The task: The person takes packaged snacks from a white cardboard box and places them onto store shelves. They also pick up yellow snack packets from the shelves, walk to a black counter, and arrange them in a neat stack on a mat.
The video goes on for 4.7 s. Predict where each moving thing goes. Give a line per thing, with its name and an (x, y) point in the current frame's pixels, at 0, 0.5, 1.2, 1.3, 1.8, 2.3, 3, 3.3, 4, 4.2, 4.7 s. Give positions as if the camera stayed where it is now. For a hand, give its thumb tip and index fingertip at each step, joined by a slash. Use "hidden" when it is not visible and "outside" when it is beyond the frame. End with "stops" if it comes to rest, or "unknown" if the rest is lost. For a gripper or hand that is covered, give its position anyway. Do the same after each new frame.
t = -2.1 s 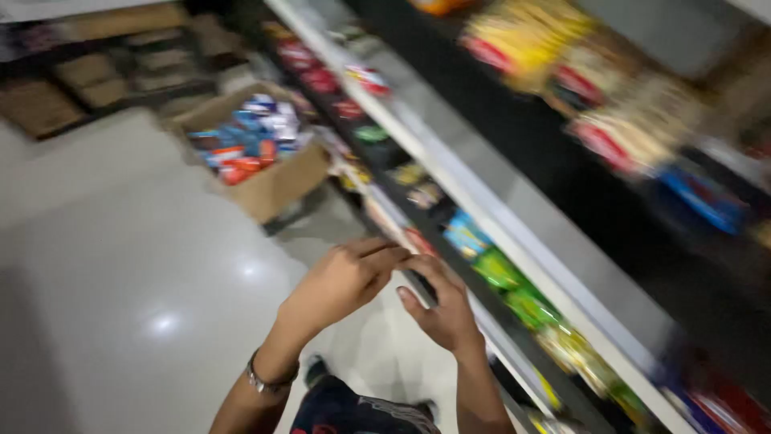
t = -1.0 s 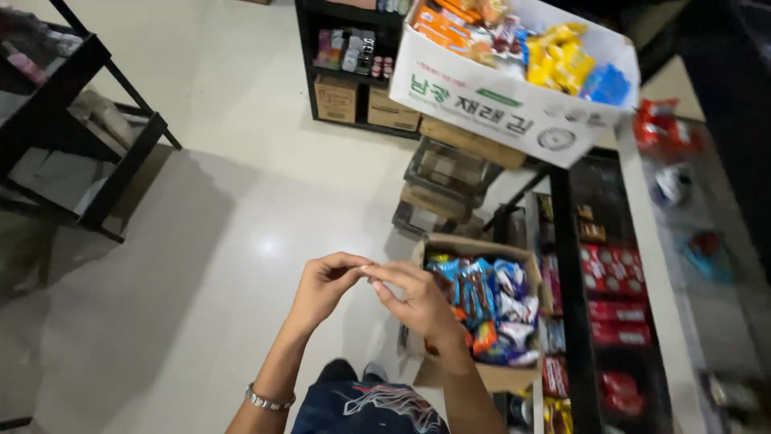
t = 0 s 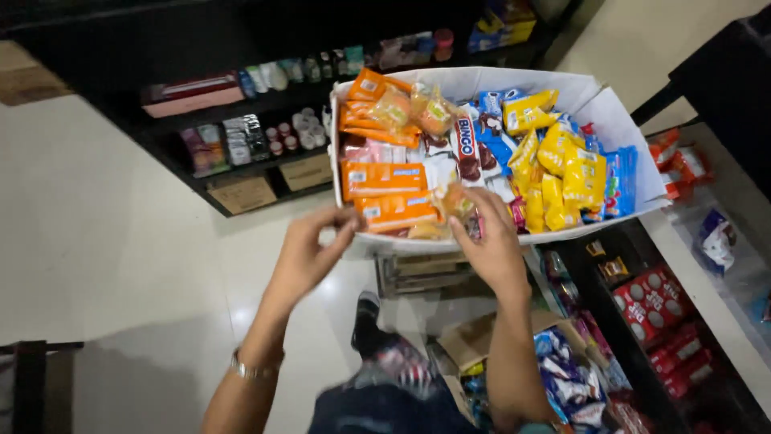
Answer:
clear-wrapped small cake: (392, 111) (393, 119) (410, 177) (414, 211) outside outside outside outside outside outside hidden
clear-wrapped small cake: (455, 203) (441, 193) (446, 253) (453, 291) outside outside outside outside hidden hidden hidden
left hand: (355, 225)/(357, 221) (393, 106)/(377, 73) (392, 169)/(424, 116) (390, 199)/(434, 143) outside outside outside outside unknown
right hand: (452, 220)/(464, 190) (430, 200)/(439, 165) (470, 263)/(472, 244) (460, 305)/(477, 292) outside outside outside outside unknown

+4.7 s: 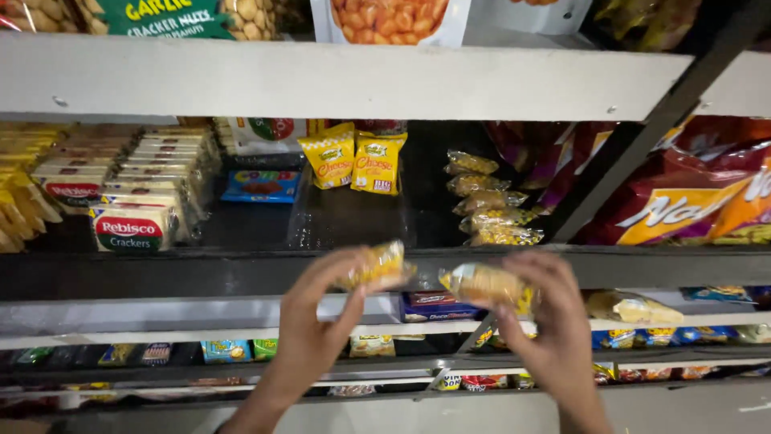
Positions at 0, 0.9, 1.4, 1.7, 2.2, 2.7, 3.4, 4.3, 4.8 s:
clear-wrapped small cake: (377, 270) (440, 170) (444, 213) (434, 213) (443, 222) (441, 225) hidden hidden hidden
clear-wrapped small cake: (488, 287) (444, 237) (447, 239) (447, 239) (447, 239) (447, 239) hidden hidden hidden
left hand: (363, 291)/(358, 258) (430, 186)/(440, 146) (437, 222)/(454, 199) (434, 222)/(444, 208) (436, 231)/(436, 215) (431, 249)/(428, 211) outside unknown
right hand: (495, 307)/(507, 266) (455, 242)/(458, 230) (470, 210)/(470, 170) (458, 225)/(451, 206) (457, 222)/(449, 213) (516, 236)/(507, 221) outside unknown

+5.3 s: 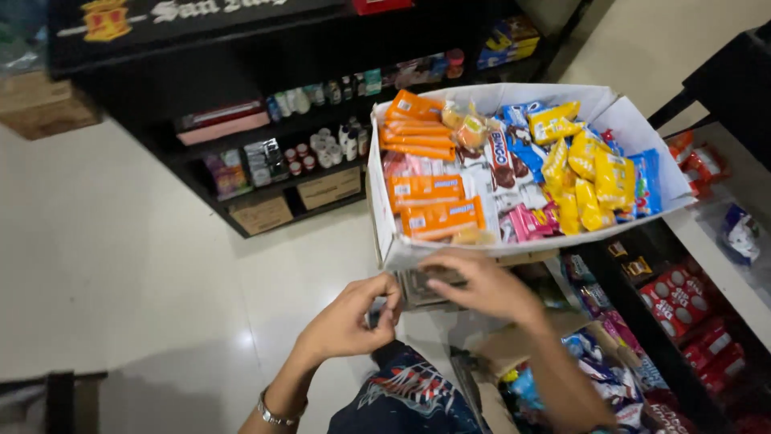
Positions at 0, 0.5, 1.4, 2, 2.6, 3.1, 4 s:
clear-wrapped small cake: (455, 117) (455, 117) (468, 104) (449, 356) outside outside hidden
clear-wrapped small cake: (472, 133) (480, 124) (483, 197) outside outside outside outside
left hand: (393, 316)/(386, 308) (431, 120)/(442, 104) (450, 93)/(489, 77) (416, 355)/(476, 362) outside outside unknown
right hand: (431, 287)/(421, 264) (493, 123)/(497, 112) (466, 179)/(494, 174) outside outside outside unknown

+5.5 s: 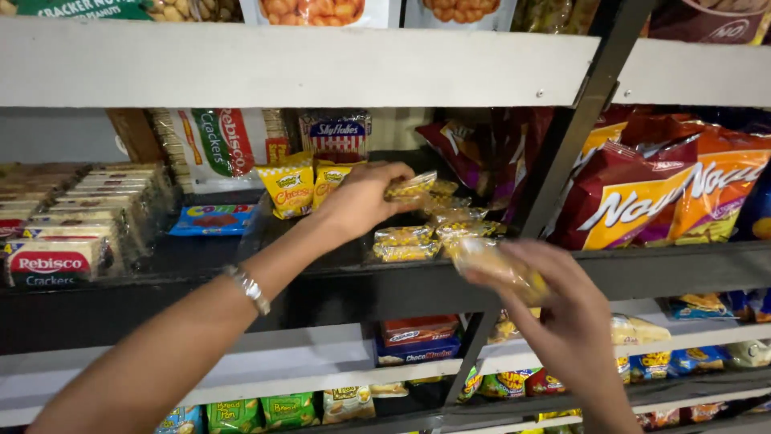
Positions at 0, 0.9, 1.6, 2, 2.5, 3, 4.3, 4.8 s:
clear-wrapped small cake: (412, 186) (399, 222) (391, 231) (391, 231) hidden hidden hidden hidden
clear-wrapped small cake: (500, 270) (399, 177) (395, 211) (375, 210) hidden hidden hidden hidden
left hand: (411, 200)/(408, 173) (388, 229)/(390, 217) (382, 228)/(384, 189) (337, 256)/(333, 213) outside unknown
right hand: (504, 295)/(517, 251) (406, 190)/(397, 156) (391, 217)/(388, 216) (416, 246)/(414, 231) outside unknown

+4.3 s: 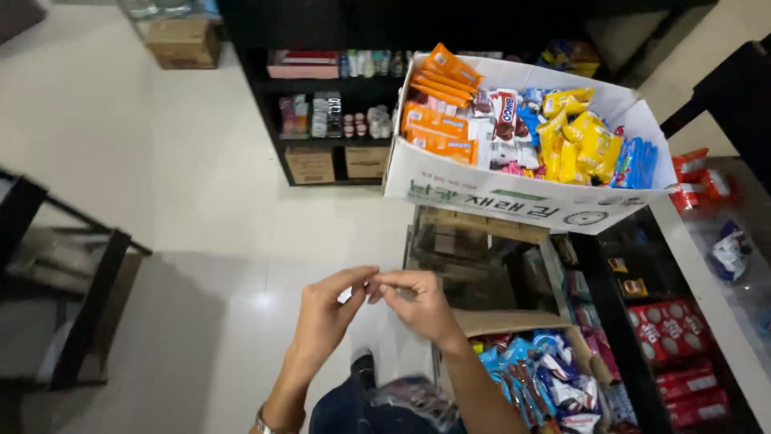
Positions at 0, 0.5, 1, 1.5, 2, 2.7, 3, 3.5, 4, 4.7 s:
clear-wrapped small cake: hidden (462, 135) (466, 161) (484, 122) (448, 204) outside outside outside hidden hidden
left hand: (364, 285)/(371, 266) (417, 126)/(430, 110) (468, 120)/(480, 121) (468, 105)/(497, 90) (446, 178)/(461, 174) outside outside outside unknown
right hand: (385, 289)/(372, 283) (435, 148)/(432, 138) (471, 170)/(476, 160) (503, 147)/(495, 151) (448, 243)/(451, 241) outside outside outside unknown

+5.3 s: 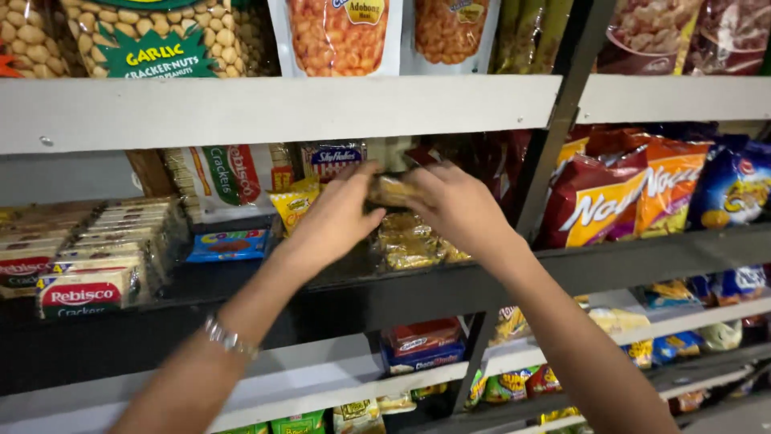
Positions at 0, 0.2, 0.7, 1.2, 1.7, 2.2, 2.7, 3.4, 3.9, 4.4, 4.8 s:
clear-wrapped small cake: (395, 190) (396, 173) (401, 200) (402, 212) (399, 215) hidden hidden hidden hidden hidden hidden
left hand: (381, 205)/(375, 161) (384, 192)/(381, 167) (395, 204)/(389, 195) (385, 212)/(391, 207) (391, 220)/(392, 197) (285, 432)/(273, 363) unknown
right hand: (410, 205)/(412, 181) (402, 184)/(394, 161) (404, 198)/(398, 173) (426, 212)/(415, 202) (437, 225)/(414, 195) (326, 392)/(322, 379) unknown

